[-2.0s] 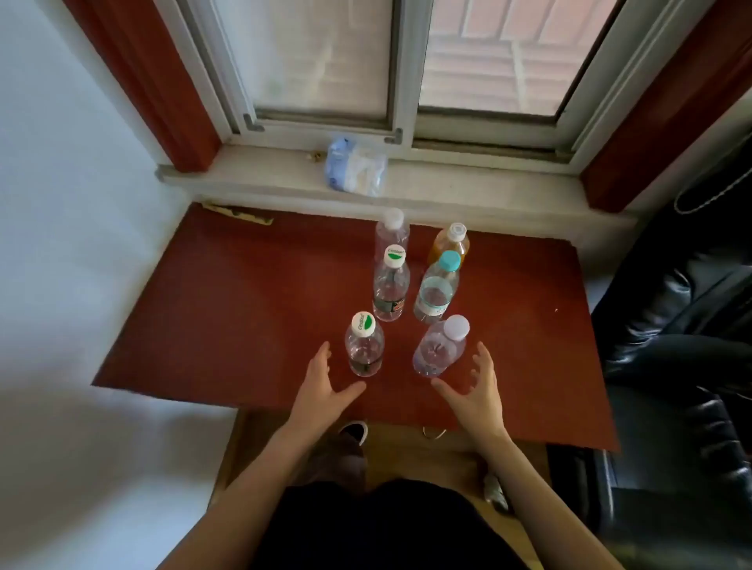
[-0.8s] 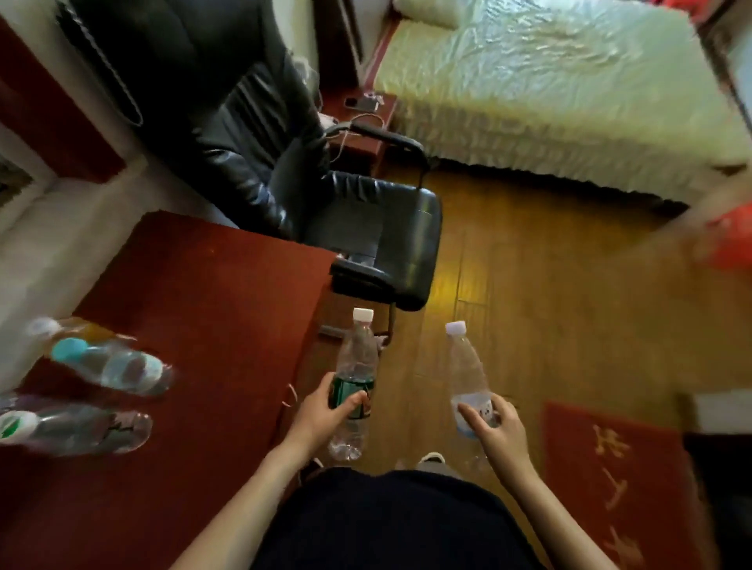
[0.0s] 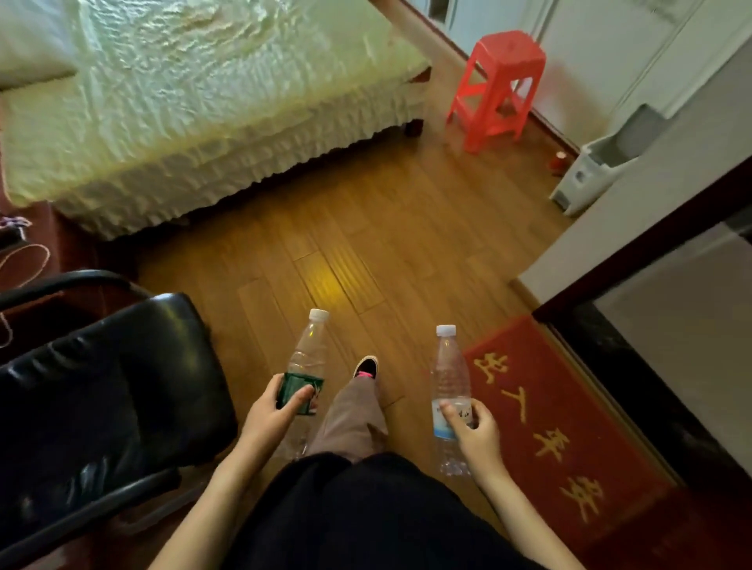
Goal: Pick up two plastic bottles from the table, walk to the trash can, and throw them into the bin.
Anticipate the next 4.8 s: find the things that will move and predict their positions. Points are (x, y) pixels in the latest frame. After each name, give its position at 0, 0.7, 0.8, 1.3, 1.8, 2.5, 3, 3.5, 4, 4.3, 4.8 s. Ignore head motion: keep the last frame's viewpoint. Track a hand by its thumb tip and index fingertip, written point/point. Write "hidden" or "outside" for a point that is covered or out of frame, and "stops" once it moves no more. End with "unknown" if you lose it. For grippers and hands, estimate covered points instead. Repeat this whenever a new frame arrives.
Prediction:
green-label water bottle: (302, 385) (404, 128) (417, 114) (449, 36) outside outside (657, 13) (637, 108) (633, 140) (625, 146) (608, 168)
water bottle with white and blue label: (451, 402) (505, 192) (516, 169) (538, 72) (580, 36) (679, 27) (689, 51) (651, 131) (629, 163) stops
left hand: (312, 386)/(307, 381) (411, 133)/(407, 126) (423, 117)/(419, 112) (456, 35)/(449, 36) outside outside (659, 13)/(656, 16) (639, 106)/(634, 111) (626, 143)/(630, 138) (621, 148)/(622, 145) (604, 170)/(600, 167)
right hand: (440, 406)/(446, 406) (498, 190)/(500, 199) (511, 165)/(511, 176) (536, 66)/(536, 78) (575, 29)/(576, 45) (677, 19)/(675, 35) (692, 41)/(683, 56) (655, 118)/(647, 134) (630, 156)/(626, 162) stops

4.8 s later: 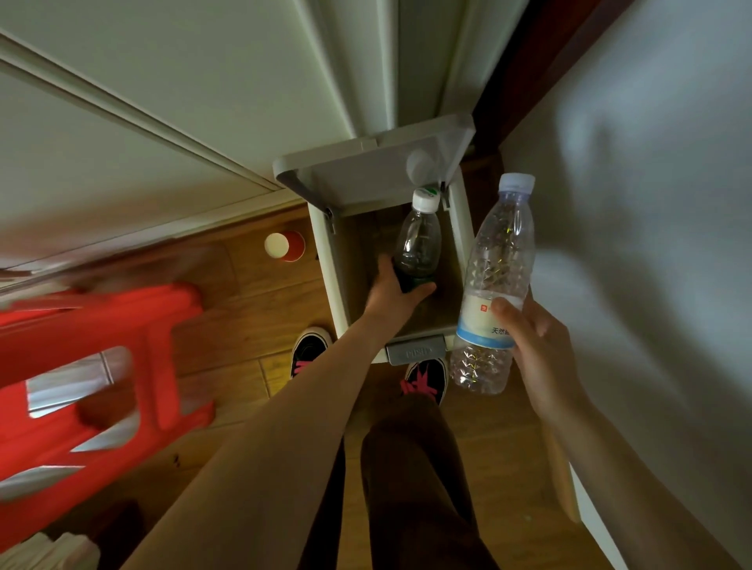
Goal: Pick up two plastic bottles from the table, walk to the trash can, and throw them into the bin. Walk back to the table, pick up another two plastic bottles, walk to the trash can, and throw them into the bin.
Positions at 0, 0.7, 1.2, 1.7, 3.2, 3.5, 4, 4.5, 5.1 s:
water bottle with white and blue label: (495, 291) (491, 294) (440, 252) (395, 260) hidden hidden hidden hidden hidden
left hand: (432, 285)/(399, 259) (414, 268)/(403, 246) (329, 256)/(319, 241) (331, 260)/(329, 253) unknown
right hand: (497, 307)/(485, 291) (493, 311)/(482, 299) (408, 300)/(437, 258) (384, 296)/(397, 268) unknown

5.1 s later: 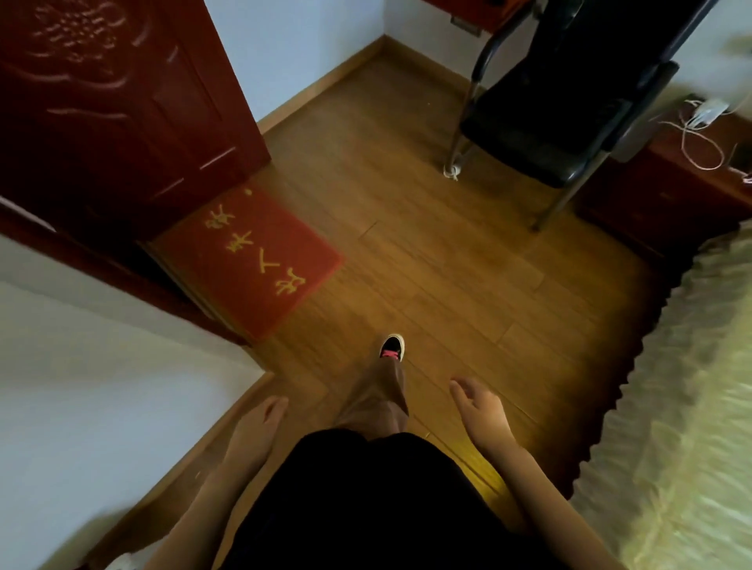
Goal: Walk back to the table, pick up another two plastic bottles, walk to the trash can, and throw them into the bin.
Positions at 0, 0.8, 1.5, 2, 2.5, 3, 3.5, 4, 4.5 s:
left hand: (285, 402)/(287, 401) (397, 140)/(394, 153) (367, 44)/(364, 60) outside outside outside outside outside outside
right hand: (450, 381)/(447, 381) (513, 152)/(509, 164) (447, 16)/(443, 24) outside outside outside outside outside outside

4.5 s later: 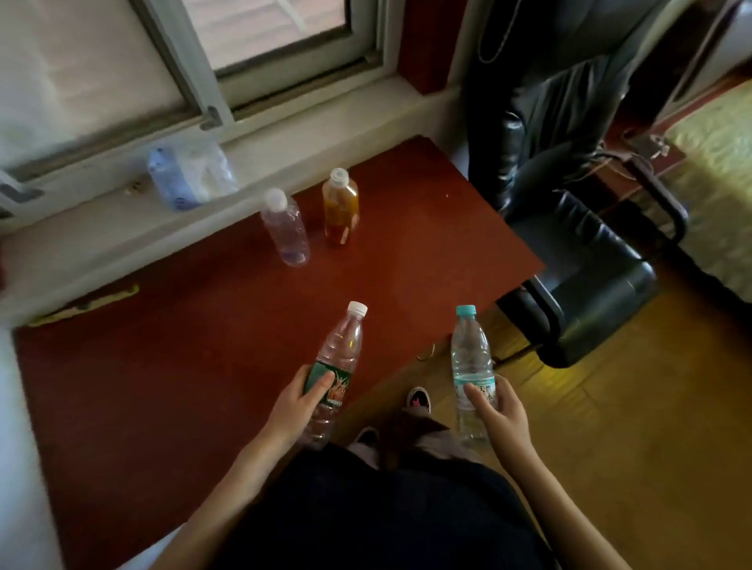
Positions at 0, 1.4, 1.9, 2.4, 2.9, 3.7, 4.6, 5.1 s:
green-label water bottle: (333, 375) outside outside outside outside outside outside outside
teal-capped water bottle: (472, 374) outside outside outside outside outside outside outside
left hand: (339, 371)/(334, 370) outside outside outside outside outside outside outside
right hand: (465, 390)/(472, 380) outside outside outside outside outside outside outside

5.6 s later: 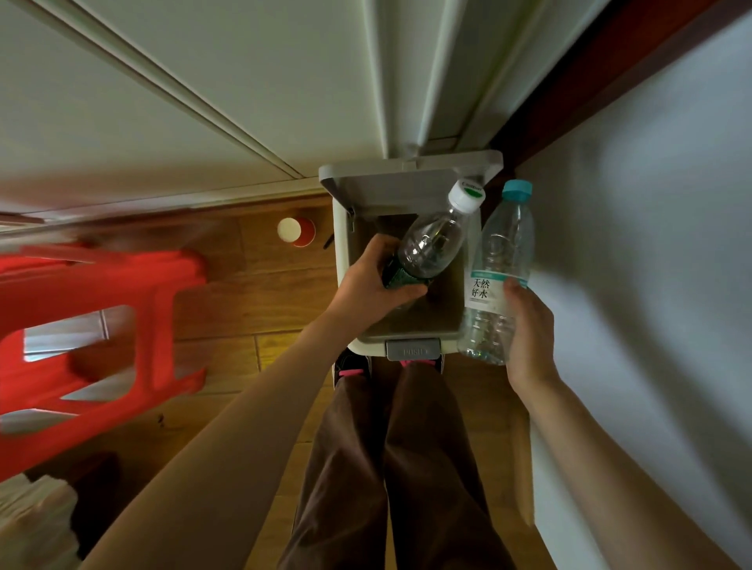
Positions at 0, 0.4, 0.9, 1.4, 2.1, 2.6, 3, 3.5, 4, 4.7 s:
teal-capped water bottle: (496, 277) (493, 277) (492, 279) (476, 295) (407, 297) (391, 275) stops
left hand: (425, 289)/(403, 249) (425, 292)/(398, 257) (433, 280)/(411, 257) (348, 276)/(341, 250) (347, 291)/(334, 252) (348, 291)/(334, 253) (347, 293)/(333, 255) (296, 314)/(305, 291) unknown
right hand: (505, 284)/(487, 274) (503, 286)/(486, 275) (501, 287)/(486, 276) (475, 315)/(470, 295) (398, 287)/(406, 301) (381, 259)/(389, 275) (377, 283)/(393, 267) (416, 304)/(429, 276) unknown

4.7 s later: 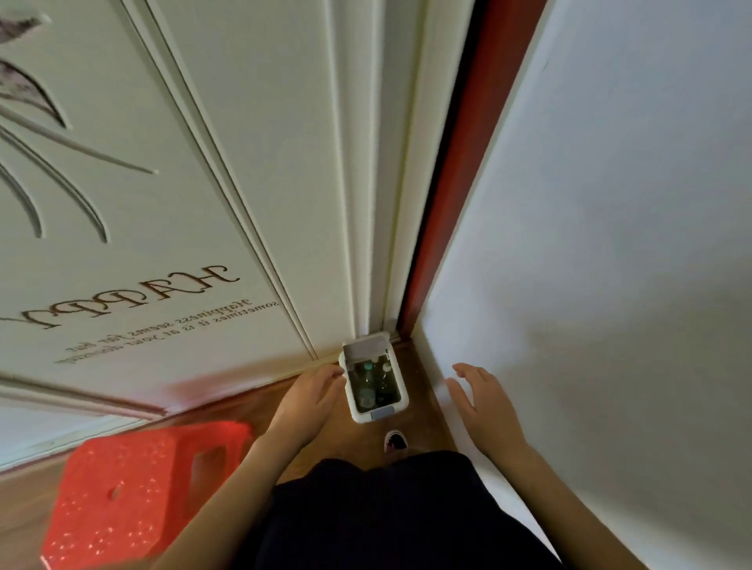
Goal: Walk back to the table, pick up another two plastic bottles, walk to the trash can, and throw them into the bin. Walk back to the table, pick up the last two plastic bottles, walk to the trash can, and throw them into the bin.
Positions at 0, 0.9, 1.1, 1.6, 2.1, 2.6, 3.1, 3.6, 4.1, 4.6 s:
left hand: (342, 376)/(346, 372) outside outside outside outside outside unknown
right hand: (451, 381)/(452, 368) outside outside outside unknown

